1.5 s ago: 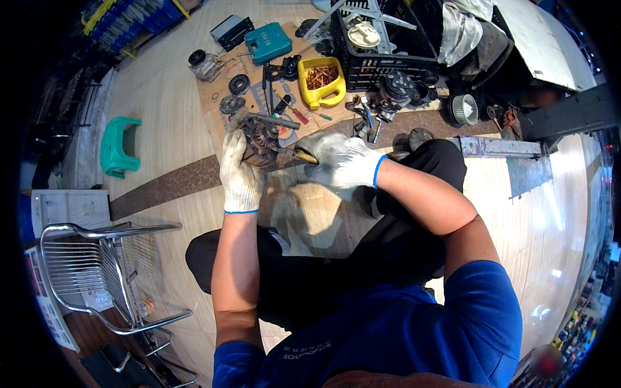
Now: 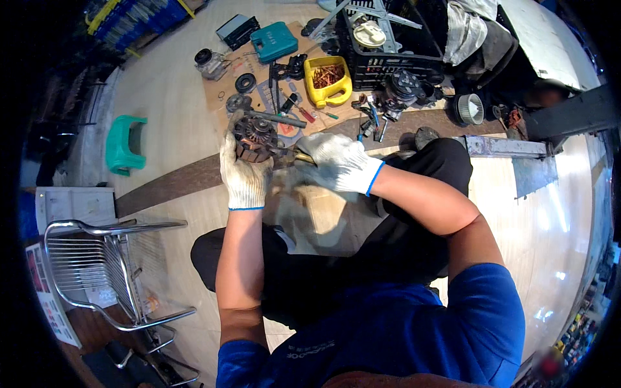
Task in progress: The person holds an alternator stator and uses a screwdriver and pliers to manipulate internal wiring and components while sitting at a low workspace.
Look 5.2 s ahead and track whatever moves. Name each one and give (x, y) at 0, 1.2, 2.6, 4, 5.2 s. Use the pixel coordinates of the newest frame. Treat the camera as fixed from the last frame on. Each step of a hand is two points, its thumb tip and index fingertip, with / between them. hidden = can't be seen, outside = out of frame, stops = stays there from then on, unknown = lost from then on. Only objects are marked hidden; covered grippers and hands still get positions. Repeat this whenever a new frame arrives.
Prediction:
round slotted motor core with copper windings: (254, 139) (247, 137) (226, 147) (209, 149) (233, 161)
yellow-handled pliers: (299, 155) (291, 146) (320, 108) hidden hidden
left hand: (224, 134)/(241, 117) (216, 134)/(236, 116) (184, 144)/(233, 110) (175, 147)/(203, 130) (192, 160)/(221, 139)
right hand: (300, 167)/(311, 151) (312, 154)/(313, 134) (330, 115)/(338, 95) (365, 148)/(369, 145) (317, 82)/(327, 82)

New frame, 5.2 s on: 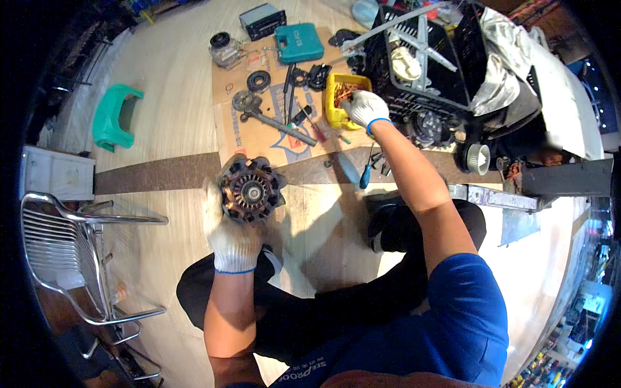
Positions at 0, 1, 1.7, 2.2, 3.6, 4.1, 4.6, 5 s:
round slotted motor core with copper windings: (250, 190) (267, 170) (246, 171) (215, 159) (240, 148) (212, 142) (199, 143) (169, 153)
thin copper wire strand: hidden (309, 161) (311, 156) (286, 195) (269, 172) (262, 167) (256, 178) (270, 141)
left hand: (199, 179)/(239, 159) (256, 157)/(264, 139) (205, 144)/(245, 144) (174, 153)/(201, 139) (201, 129)/(216, 124) (172, 139)/(196, 124) (159, 142)/(182, 126) (135, 159)/(152, 140)
right hand: (345, 105)/(353, 106) (319, 181)/(318, 160) (348, 162)/(347, 151) (332, 213)/(324, 199) (286, 187)/(286, 180) (299, 199)/(290, 190) (294, 214)/(293, 185) (349, 153)/(361, 120)

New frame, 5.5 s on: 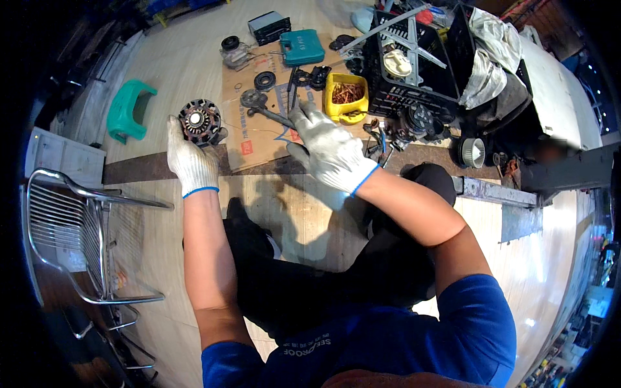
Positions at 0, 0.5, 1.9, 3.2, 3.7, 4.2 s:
round slotted motor core with copper windings: (200, 122) (200, 123) (207, 119) (201, 120) (193, 123) (222, 116)
thin copper wire strand: (257, 126) (258, 132) (264, 124) (258, 127) (267, 117) (263, 132)
left hand: (169, 120)/(188, 108) (169, 121)/(187, 109) (173, 117)/(192, 106) (173, 116)/(190, 107) (163, 118)/(174, 106) (185, 108)/(208, 98)
right hand: (294, 147)/(299, 117) (291, 137)/(305, 140) (297, 134)/(298, 102) (298, 139)/(302, 141) (330, 115)/(339, 101) (283, 152)/(284, 131)

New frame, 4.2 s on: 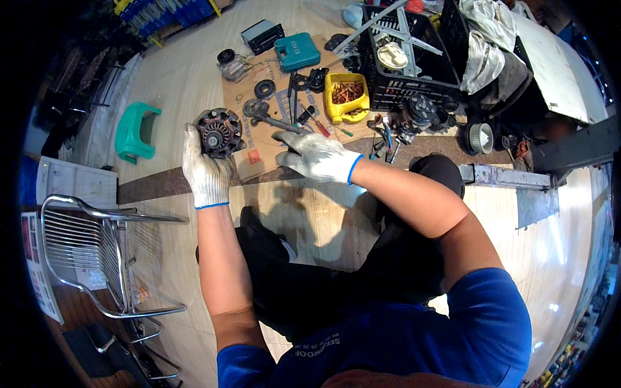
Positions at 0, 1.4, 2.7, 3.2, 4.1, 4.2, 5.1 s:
round slotted motor core with copper windings: (219, 133) (242, 139) (258, 146) (259, 146) (260, 144) (259, 144) (265, 143)
thin copper wire strand: (260, 144) (269, 151) (275, 151) (276, 155) (277, 153) (276, 152) (285, 140)
left hand: (183, 130)/(204, 117) (213, 128)/(226, 118) (244, 132)/(245, 123) (254, 141)/(247, 124) (253, 135)/(247, 121) (251, 135)/(245, 120) (255, 130)/(249, 122)
right hand: (281, 161)/(281, 140) (279, 171)/(282, 145) (283, 171)/(277, 158) (286, 169)/(290, 159) (290, 168)/(288, 161) (288, 167)/(284, 158) (302, 155)/(301, 144)

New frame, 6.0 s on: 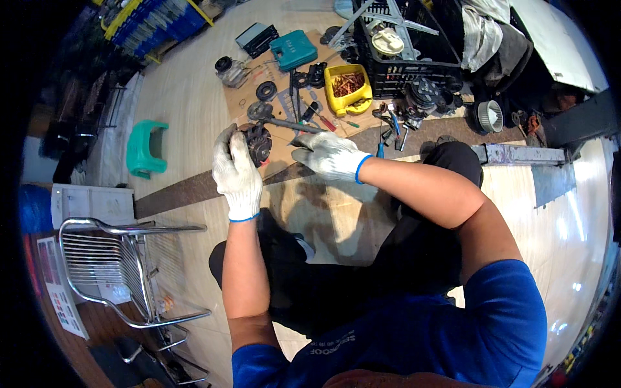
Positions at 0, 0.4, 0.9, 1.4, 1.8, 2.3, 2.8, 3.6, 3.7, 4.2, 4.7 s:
round slotted motor core with copper windings: (254, 144) (248, 147) (240, 147) (244, 147) (263, 145) (244, 156) (222, 151) (233, 147) (235, 146) (232, 145) (226, 147)
thin copper wire strand: (283, 147) (282, 147) (280, 148) (283, 143) (280, 134) (279, 140) (259, 154) (258, 148) stops
left hand: (234, 135)/(233, 127) (226, 138)/(226, 129) (218, 140)/(216, 131) (224, 138)/(223, 132) (246, 134)/(243, 125) (215, 139)/(239, 131) (193, 149)/(214, 132) (201, 143)/(222, 132) (201, 143)/(221, 131) (199, 142)/(220, 130) (195, 147)/(218, 130)
right hand: (300, 152)/(303, 152) (303, 158)/(303, 156) (313, 158)/(307, 155) (303, 156)/(308, 106) (291, 150)/(289, 141) (303, 144)/(300, 139) (292, 169)/(286, 163) (282, 164)/(265, 155) (280, 161)/(266, 153) (281, 158)/(275, 153) (285, 157)/(288, 153)

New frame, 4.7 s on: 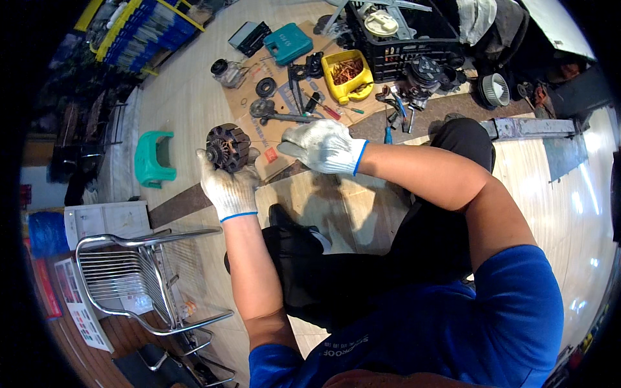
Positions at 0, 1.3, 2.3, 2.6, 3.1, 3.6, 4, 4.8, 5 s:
round slotted motor core with copper windings: (228, 148) (228, 147) (241, 145) (239, 145) (244, 153) (217, 157) (209, 156) (240, 143) (236, 144)
thin copper wire strand: (264, 145) (268, 140) (268, 143) (272, 149) (278, 137) (272, 135) (266, 149) hidden hidden
left hand: (197, 153)/(218, 133) (195, 155)/(214, 137) (207, 146)/(228, 131) (207, 144)/(223, 133) (216, 136)/(232, 131) (187, 144)/(209, 140) (180, 155)/(200, 142) (209, 135)/(234, 124) (206, 136)/(230, 127)
right hand: (287, 151)/(290, 147) (291, 147)/(294, 123) (280, 150)/(289, 146) (284, 158)/(293, 151) (301, 133)/(300, 129) (308, 129)/(309, 120) (310, 158)/(309, 151) (272, 147)/(280, 142) (276, 150)/(276, 141)

